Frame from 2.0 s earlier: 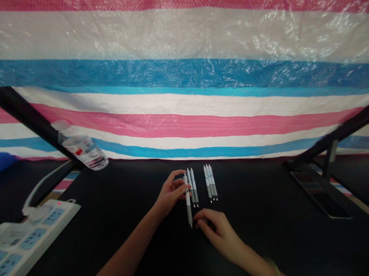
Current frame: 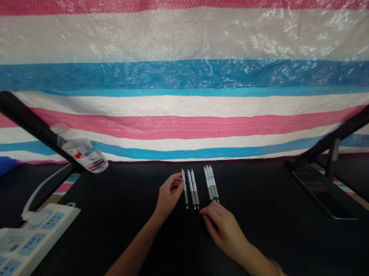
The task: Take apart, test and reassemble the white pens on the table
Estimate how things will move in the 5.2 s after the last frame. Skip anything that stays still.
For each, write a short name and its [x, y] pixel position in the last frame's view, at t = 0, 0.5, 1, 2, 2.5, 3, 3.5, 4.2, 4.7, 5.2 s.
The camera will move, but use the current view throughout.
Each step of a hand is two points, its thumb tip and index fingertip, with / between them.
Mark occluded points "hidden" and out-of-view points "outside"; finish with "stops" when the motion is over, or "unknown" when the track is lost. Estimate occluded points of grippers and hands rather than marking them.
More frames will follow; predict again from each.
white pen with grey grip: [208, 184] [208, 184] [208, 190] [190, 206] [191, 208] [191, 209] [191, 213] stops
left hand: [184, 183]/[183, 176] [189, 190]/[191, 183] [186, 188]/[188, 182] [188, 192]/[188, 194] [190, 195]/[189, 199] [190, 195]/[187, 200] [189, 194]/[186, 197] stops
right hand: [206, 217]/[198, 217] [209, 206]/[201, 200] [208, 208]/[204, 211] [199, 226]/[192, 224] [194, 227]/[198, 243] [194, 227]/[201, 242] [196, 228]/[196, 238] [198, 226]/[197, 234] [197, 231]/[196, 233] [197, 232]/[196, 234]

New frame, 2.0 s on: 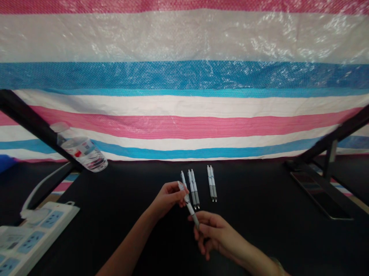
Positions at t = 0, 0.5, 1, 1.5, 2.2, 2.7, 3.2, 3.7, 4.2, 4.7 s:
left hand: [188, 192]/[187, 193] [189, 195]/[188, 198] [189, 195]/[186, 199] [188, 194]/[185, 197] [187, 193]/[185, 196] [187, 193]/[185, 196] [187, 192]/[185, 196] [180, 184]/[178, 188] [175, 180]/[172, 184] [189, 194]/[185, 197]
right hand: [198, 225]/[191, 223] [193, 226]/[197, 242] [193, 227]/[200, 241] [195, 227]/[195, 238] [196, 225]/[196, 233] [196, 230]/[195, 232] [196, 231]/[195, 233] [197, 244]/[200, 237] [196, 247]/[200, 239] [196, 239]/[201, 232]

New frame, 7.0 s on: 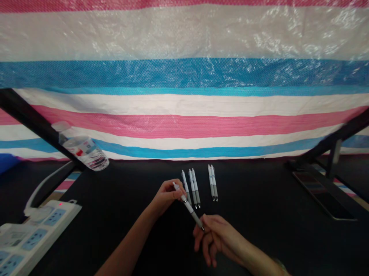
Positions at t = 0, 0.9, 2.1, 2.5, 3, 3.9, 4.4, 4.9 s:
white pen with grey grip: [189, 207] [185, 197] [183, 194] [182, 193] [184, 190] stops
white pen with grey grip: [211, 183] [211, 183] [211, 183] [211, 183] [211, 183] [211, 183] [211, 186] [210, 204]
left hand: [183, 193]/[182, 194] [185, 186]/[183, 171] [183, 180]/[177, 170] [182, 179]/[176, 170] [181, 181]/[179, 171] [185, 190]/[190, 187] [186, 190]/[190, 188] [179, 182]/[181, 179]
right hand: [200, 218]/[197, 238] [200, 214]/[194, 225] [198, 216]/[194, 227] [198, 216]/[194, 227] [197, 217]/[194, 227] [214, 204]/[204, 195] [208, 203]/[203, 200] [213, 214]/[204, 210]

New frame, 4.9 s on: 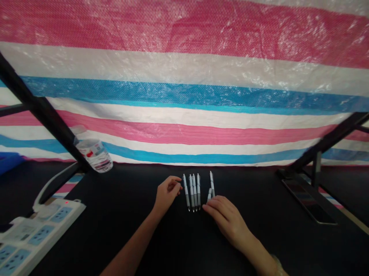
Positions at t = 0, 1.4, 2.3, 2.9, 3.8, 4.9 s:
white pen with grey grip: [209, 199] [186, 207] [186, 209] [186, 209] [182, 207] [188, 210]
left hand: [180, 185]/[182, 182] [187, 193]/[185, 195] [187, 191]/[185, 192] [186, 190]/[185, 191] [176, 178]/[175, 180] [186, 193]/[185, 194]
right hand: [211, 212]/[203, 208] [188, 226]/[183, 237] [190, 228]/[186, 232] [190, 231]/[187, 233] [187, 249]/[190, 241] [191, 230]/[189, 243]

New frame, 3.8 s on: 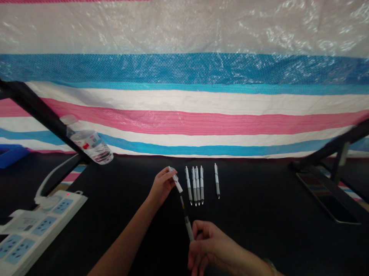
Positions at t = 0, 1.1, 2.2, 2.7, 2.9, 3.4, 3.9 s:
white pen with grey grip: [183, 205] [188, 208] [188, 201] [188, 201] [188, 200] [189, 200] [191, 200]
left hand: [176, 172]/[175, 173] [187, 189]/[186, 189] [185, 184]/[184, 184] [185, 183]/[185, 183] [185, 183]/[185, 183] [186, 183]/[186, 184] [187, 183]/[188, 184]
right hand: [188, 247]/[192, 237] [192, 228]/[191, 239] [195, 217]/[190, 230] [196, 214]/[188, 225] [194, 219]/[193, 228] [196, 215]/[193, 230] [198, 212]/[193, 229]

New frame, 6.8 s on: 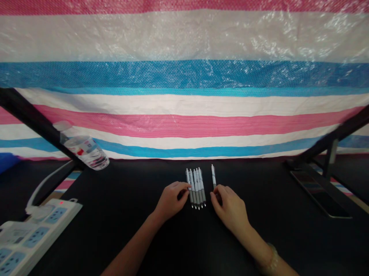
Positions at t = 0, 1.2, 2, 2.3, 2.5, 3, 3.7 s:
white pen with grey grip: [214, 182] [193, 192] [188, 202] stops
left hand: [188, 192]/[193, 188] [182, 181]/[185, 181] [186, 188]/[188, 193] [187, 187]/[189, 193] [187, 186]/[189, 192] stops
right hand: [212, 193]/[214, 197] [201, 206]/[203, 222] [195, 223]/[199, 243] [194, 219]/[201, 241] [194, 217]/[201, 241] [196, 215]/[191, 231] [195, 218]/[191, 224]

